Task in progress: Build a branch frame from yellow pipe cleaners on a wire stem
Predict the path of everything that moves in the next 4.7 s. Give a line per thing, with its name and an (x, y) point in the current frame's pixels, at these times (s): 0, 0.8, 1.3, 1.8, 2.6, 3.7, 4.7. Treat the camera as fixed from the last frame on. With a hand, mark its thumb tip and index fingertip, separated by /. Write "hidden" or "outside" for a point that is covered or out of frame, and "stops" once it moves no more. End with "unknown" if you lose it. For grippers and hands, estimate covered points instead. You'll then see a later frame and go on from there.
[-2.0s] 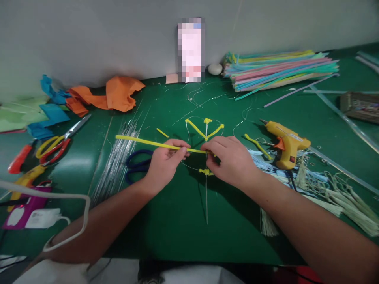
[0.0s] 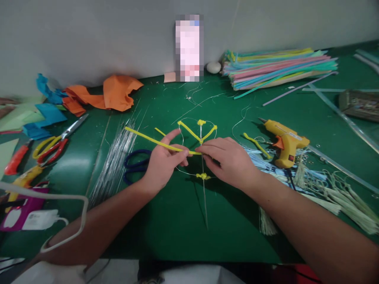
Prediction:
wire frame with yellow pipe cleaner branches: (202, 148) (188, 138) (180, 131) (188, 141) (197, 147) (195, 147) (189, 140)
long yellow pipe cleaner: (179, 150) (169, 143) (157, 141) (171, 142) (183, 152) stops
left hand: (191, 151)/(184, 133) (180, 141)/(178, 142) (171, 135)/(170, 136) (179, 141)/(177, 141) (183, 145)/(189, 149) (191, 152)/(186, 152) (191, 155)/(186, 155)
right hand: (206, 154)/(196, 153) (214, 158)/(223, 172) (203, 144)/(204, 150) (211, 139)/(209, 144) (207, 144)/(205, 139) (196, 157)/(195, 162) (192, 159)/(194, 159)

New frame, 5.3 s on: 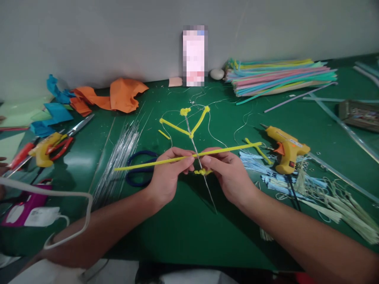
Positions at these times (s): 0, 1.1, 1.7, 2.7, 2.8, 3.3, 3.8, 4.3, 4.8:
wire frame with yellow pipe cleaner branches: (194, 143) (195, 146) (196, 146) (209, 136) (210, 135) (206, 137) (214, 133) (213, 134) (207, 137)
long yellow pipe cleaner: (189, 157) (191, 161) (197, 161) (205, 152) (206, 151) (208, 152) (212, 149) (210, 150) (213, 152)
left hand: (195, 157)/(191, 158) (200, 163)/(192, 161) (201, 162)/(195, 162) (176, 150)/(170, 143) (177, 149)/(173, 140) (194, 163)/(205, 158) (201, 209)/(206, 210) (188, 162)/(188, 161) (203, 167)/(210, 165)
right hand: (200, 158)/(202, 155) (196, 169)/(198, 162) (197, 166)/(202, 159) (207, 153)/(209, 153) (208, 152)/(211, 153) (207, 156)/(210, 153) (211, 150)/(215, 151) (211, 152)/(214, 152) (207, 158)/(210, 154)

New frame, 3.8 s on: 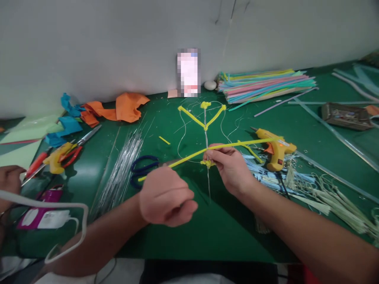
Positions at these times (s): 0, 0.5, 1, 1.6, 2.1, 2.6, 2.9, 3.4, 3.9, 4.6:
wire frame with yellow pipe cleaner branches: (206, 136) (205, 137) (200, 140) (200, 141) (204, 138) (202, 138) (202, 138) (205, 137) (203, 138) (205, 131)
long yellow pipe cleaner: (204, 150) (202, 151) (204, 152) (207, 152) (207, 151) (208, 151) (208, 150) (208, 151) (211, 149) (221, 152)
left hand: (196, 200)/(199, 200) (184, 162)/(184, 160) (196, 165)/(202, 162) (186, 163)/(198, 160) (184, 164)/(201, 149) (184, 162)/(200, 149) (186, 162)/(202, 155) (197, 161)/(202, 155) (195, 159)/(212, 155) (212, 150)/(218, 147)
right hand: (204, 151)/(208, 152) (204, 153)/(207, 153) (201, 158)/(203, 155) (200, 158)/(203, 157) (202, 155)/(205, 154) (203, 155)/(207, 155) (202, 156)/(206, 156) (204, 155)/(209, 155) stops

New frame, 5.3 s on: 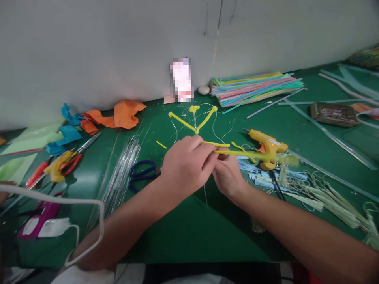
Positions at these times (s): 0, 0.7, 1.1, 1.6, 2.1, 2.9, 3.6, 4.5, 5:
wire frame with yellow pipe cleaner branches: (197, 134) (209, 131) (205, 132) (202, 133) (202, 133) (194, 132) (187, 130) (192, 132) (194, 131)
long yellow pipe cleaner: (217, 152) (213, 145) (210, 147) (208, 147) (207, 148) (201, 146) (196, 144) (198, 148) (199, 148)
left hand: (214, 153)/(214, 152) (205, 156)/(201, 154) (206, 151)/(201, 152) (202, 148)/(199, 150) (204, 151)/(199, 151) (196, 148)/(192, 149) (191, 144)/(188, 148) (195, 147)/(192, 149) (196, 147)/(193, 149)
right hand: (198, 159)/(202, 155) (208, 146)/(211, 148) (203, 150)/(207, 150) (202, 151)/(205, 149) (203, 151)/(207, 150) (229, 132)/(214, 141) (227, 130)/(227, 138) (208, 139)/(206, 128) (208, 139)/(205, 140)

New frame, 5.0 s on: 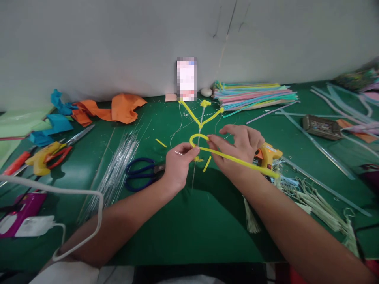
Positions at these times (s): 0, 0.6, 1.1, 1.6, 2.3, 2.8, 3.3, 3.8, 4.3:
wire frame with yellow pipe cleaner branches: (200, 132) (197, 132) (191, 130) (190, 126) (191, 126) (194, 126) (192, 126) (191, 125) (194, 126)
left hand: (200, 148)/(196, 149) (199, 148)/(195, 148) (193, 143)/(192, 145) (192, 141)/(190, 143) (194, 141)/(192, 141) (196, 141)/(192, 141) stops
right hand: (212, 141)/(209, 142) (208, 162)/(204, 166) (222, 147)/(212, 144) (225, 143)/(219, 143) (224, 143)/(221, 142) (223, 149)/(222, 145) (223, 142)/(221, 136) (216, 147)/(211, 139) (226, 134)/(229, 129)

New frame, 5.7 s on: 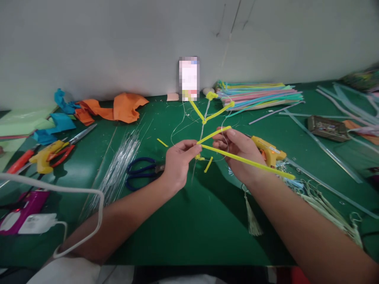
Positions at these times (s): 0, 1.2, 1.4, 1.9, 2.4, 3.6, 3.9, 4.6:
wire frame with yellow pipe cleaner branches: (203, 129) (206, 133) (207, 133) (215, 136) (215, 136) (212, 138) (212, 138) (216, 139)
long yellow pipe cleaner: (207, 147) (209, 151) (210, 152) (215, 157) (215, 157) (205, 150) (216, 155) (202, 150)
left hand: (202, 146)/(199, 147) (203, 148)/(200, 148) (204, 149)/(201, 149) (211, 153)/(209, 156) (209, 152)/(206, 157) (222, 173)/(226, 178) (212, 159)/(214, 159) (197, 137)/(192, 139)
right hand: (226, 129)/(218, 131) (218, 139)/(217, 139) (207, 147)/(208, 146) (205, 151)/(208, 151) (206, 150)/(210, 154) (202, 151)/(203, 153) (202, 155)/(204, 156) (206, 154)/(207, 155)

